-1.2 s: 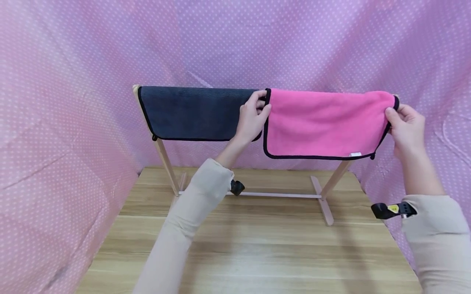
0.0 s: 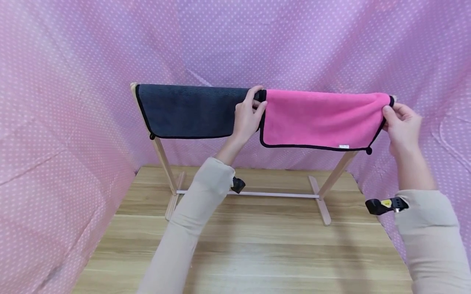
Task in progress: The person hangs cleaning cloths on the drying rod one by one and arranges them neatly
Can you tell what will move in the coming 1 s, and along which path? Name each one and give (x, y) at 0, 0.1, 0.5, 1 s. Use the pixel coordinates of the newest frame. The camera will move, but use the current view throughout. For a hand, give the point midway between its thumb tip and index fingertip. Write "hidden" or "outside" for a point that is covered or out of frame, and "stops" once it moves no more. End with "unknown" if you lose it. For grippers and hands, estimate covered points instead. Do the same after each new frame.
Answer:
left hand: (264, 93) (264, 97) (264, 104) (265, 105)
right hand: (386, 104) (384, 108) (379, 116) (380, 117)

